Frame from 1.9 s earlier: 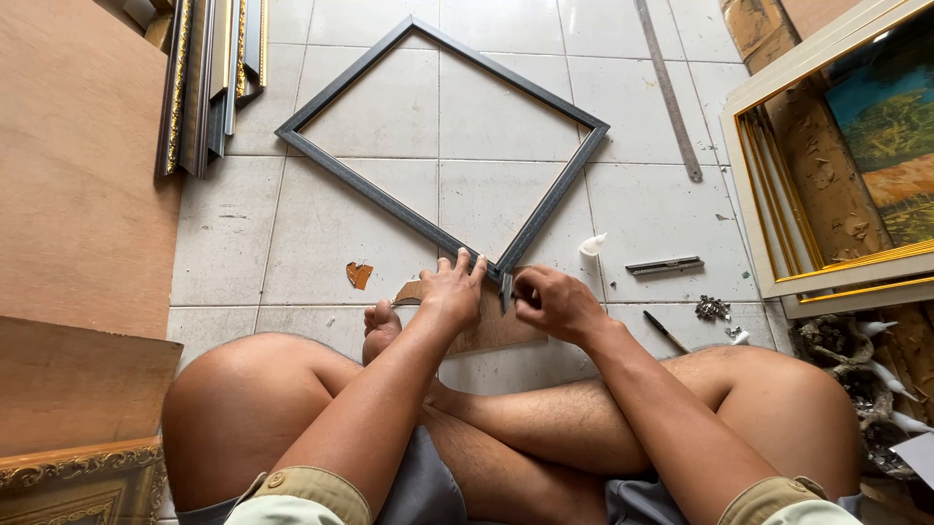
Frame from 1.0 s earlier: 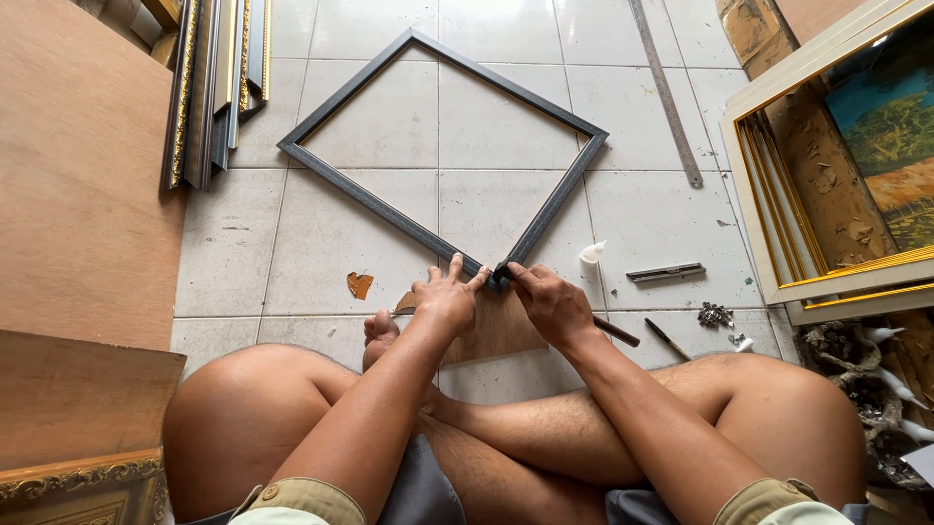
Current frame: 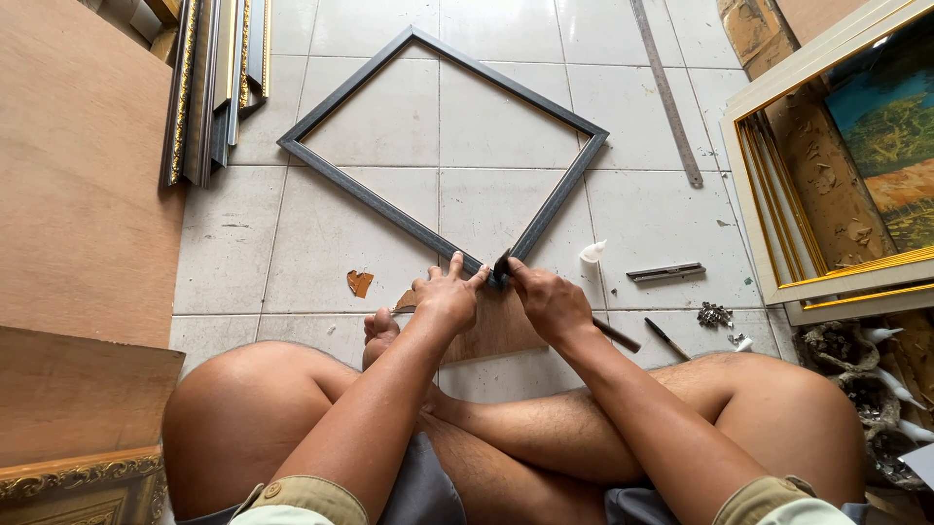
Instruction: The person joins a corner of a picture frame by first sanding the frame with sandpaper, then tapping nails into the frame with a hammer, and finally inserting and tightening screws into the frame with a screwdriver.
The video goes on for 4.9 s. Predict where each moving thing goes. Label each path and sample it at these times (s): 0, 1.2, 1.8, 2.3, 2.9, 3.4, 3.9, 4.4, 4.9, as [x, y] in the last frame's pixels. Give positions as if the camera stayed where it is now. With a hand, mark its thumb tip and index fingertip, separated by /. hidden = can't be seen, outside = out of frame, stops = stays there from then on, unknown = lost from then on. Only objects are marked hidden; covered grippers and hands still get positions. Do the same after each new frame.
hammer with wooden handle: [558, 303] [548, 275] [554, 307] [553, 306] [555, 305] [548, 289] stops
left hand: [463, 310]/[483, 273] [463, 309]/[483, 271] [463, 309]/[484, 271] [463, 308]/[482, 271] [465, 312]/[482, 268] [487, 304]/[496, 278] stops
right hand: [515, 277]/[509, 260] [525, 256]/[521, 229] [513, 281]/[512, 264] [510, 282]/[505, 265] [510, 280]/[511, 262] [527, 280]/[539, 283] stops

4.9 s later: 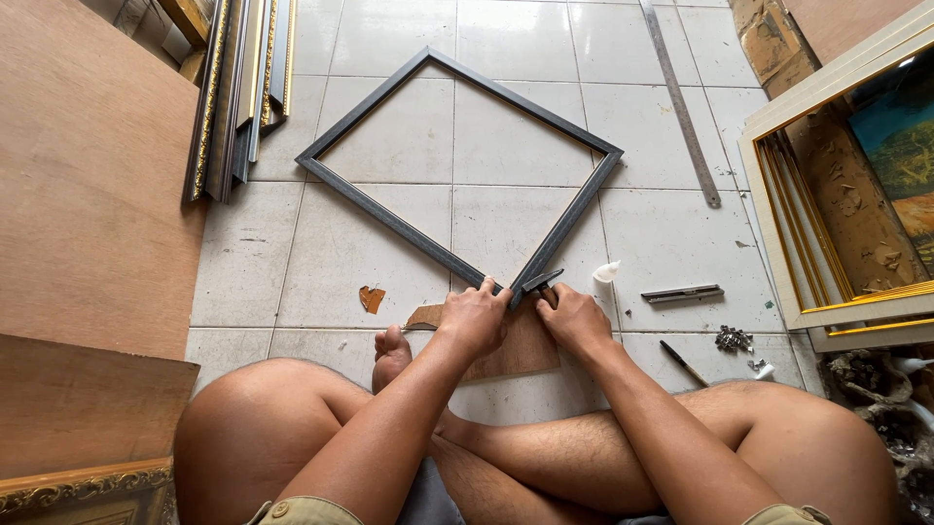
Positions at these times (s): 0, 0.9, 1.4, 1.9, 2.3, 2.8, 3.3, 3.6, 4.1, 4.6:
hammer with wooden handle: [559, 309] [560, 309] [560, 309] [560, 296] [564, 317] [563, 331] [559, 371] stops
left hand: [502, 325]/[508, 296] [500, 326]/[508, 297] [499, 325]/[507, 297] [483, 313]/[490, 289] [482, 309]/[492, 296] [482, 306]/[495, 292] [478, 310]/[495, 290] [479, 314]/[494, 291] [479, 316]/[497, 292] [484, 322]/[495, 292]
right hand: [538, 304]/[551, 304] [538, 304]/[551, 304] [539, 304]/[551, 304] [537, 287]/[547, 281] [528, 292]/[520, 277] [529, 304]/[521, 287] [594, 358]/[578, 347] [651, 317]/[646, 305] [614, 314]/[614, 312] [639, 310]/[630, 299]

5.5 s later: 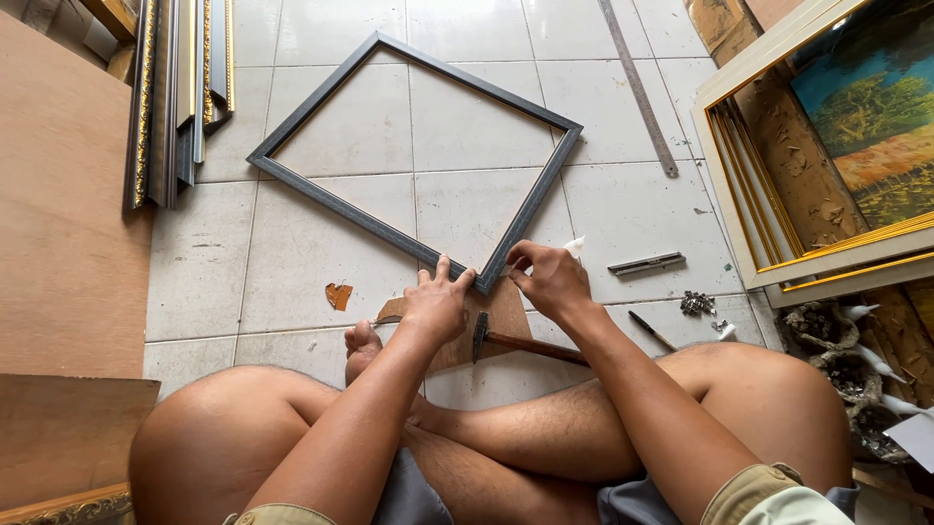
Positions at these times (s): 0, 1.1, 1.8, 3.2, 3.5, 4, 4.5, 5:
hammer with wooden handle: [525, 346] [525, 346] [525, 346] [525, 346] [525, 346] [525, 346] [522, 344] [532, 293]
small metal nail: [509, 267] [489, 268] [483, 276] [482, 275] [482, 275] [487, 273] hidden hidden
right hand: [517, 274]/[509, 263] [498, 283]/[489, 264] [493, 278]/[483, 273] [494, 284]/[484, 273] [494, 286]/[484, 274] [499, 282]/[486, 263] [495, 354]/[491, 314] [509, 284]/[508, 272]

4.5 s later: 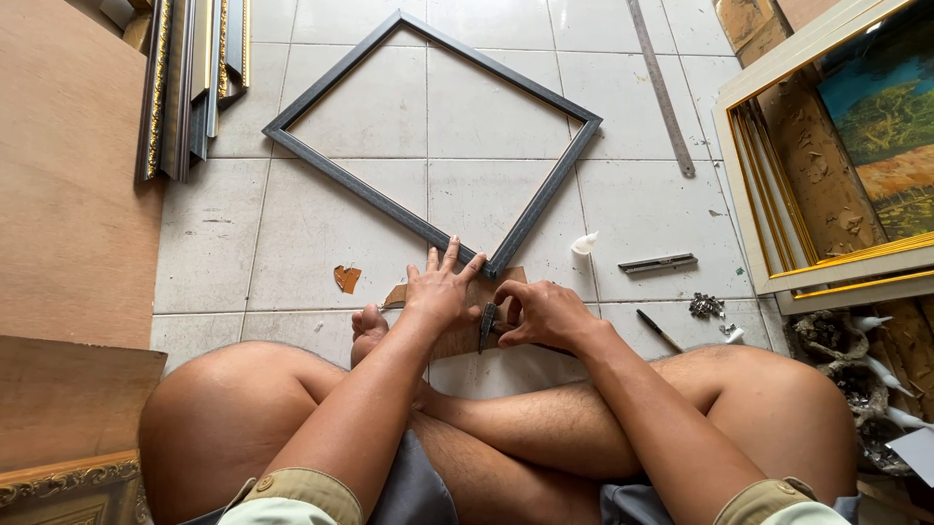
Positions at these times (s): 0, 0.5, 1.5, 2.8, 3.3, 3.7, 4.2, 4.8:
hammer with wooden handle: [531, 334] [545, 282] [556, 296] [555, 301] [554, 304] [554, 277] stops
left hand: [476, 312]/[484, 255] [478, 315]/[481, 256] [475, 300]/[477, 269] [477, 303]/[478, 269] [467, 302]/[476, 269] [456, 314]/[476, 272] [460, 308]/[474, 266] [462, 310]/[475, 267]
right hand: [500, 344]/[498, 305] [518, 275]/[518, 263] [517, 275]/[504, 251] [515, 278]/[501, 258] [515, 279]/[508, 258] [523, 257]/[523, 238] stops

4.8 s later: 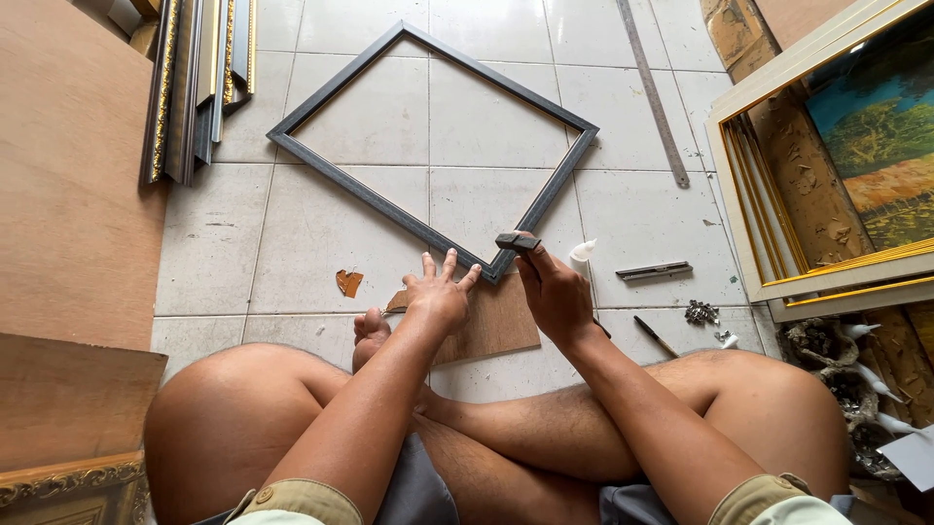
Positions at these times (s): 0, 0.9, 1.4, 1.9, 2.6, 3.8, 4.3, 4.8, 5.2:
dark grey picture frame: [436, 146] [436, 146] [436, 146] [436, 146] [436, 146] [462, 151] [494, 136] [473, 133] [451, 141]
hammer with wooden handle: [553, 281] [553, 297] [553, 293] [555, 290] [550, 311] [546, 356] stops
left hand: [461, 315]/[474, 272] [462, 313]/[473, 271] [464, 312]/[474, 271] [466, 312]/[474, 272] [460, 300]/[473, 258] [489, 302]/[497, 275] [376, 233]/[397, 216] [359, 223]/[355, 185] [395, 232]/[344, 178]
right hand: [517, 258]/[517, 245] [514, 272]/[504, 253] [512, 266]/[505, 247] [513, 262]/[510, 252] [509, 325]/[513, 317] [530, 236]/[518, 250] [635, 213]/[608, 215] [609, 215]/[594, 225] [523, 255]/[517, 268]

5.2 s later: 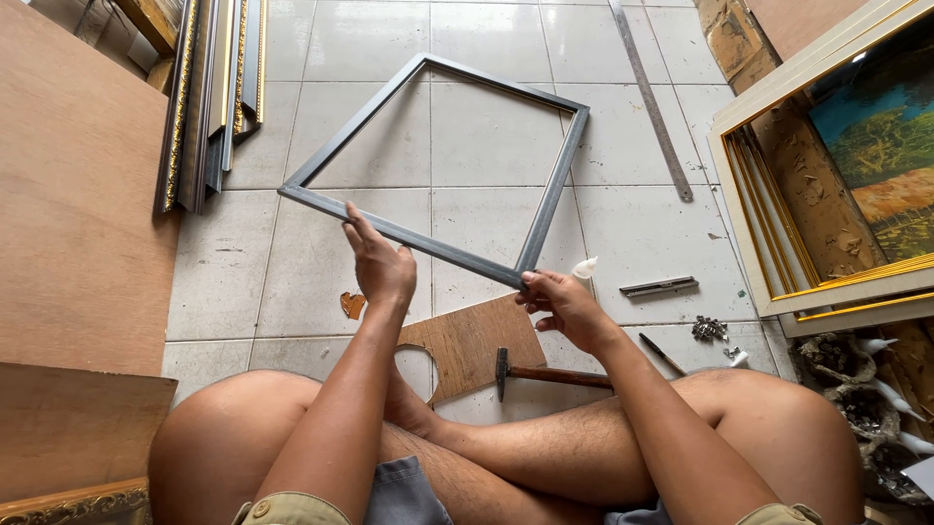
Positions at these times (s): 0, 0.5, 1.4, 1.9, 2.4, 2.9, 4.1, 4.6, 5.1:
left hand: [398, 254]/[347, 203] [462, 311]/[475, 290] [471, 328]/[475, 288] [474, 328]/[474, 282] [491, 331]/[496, 304] stops
right hand: [525, 275]/[519, 287] [508, 316]/[509, 321] [510, 384]/[522, 347] [501, 367]/[520, 348] [654, 272]/[656, 267] [731, 318]/[748, 312] [614, 307]/[616, 302] [631, 297]/[629, 293] [619, 321]/[616, 314]

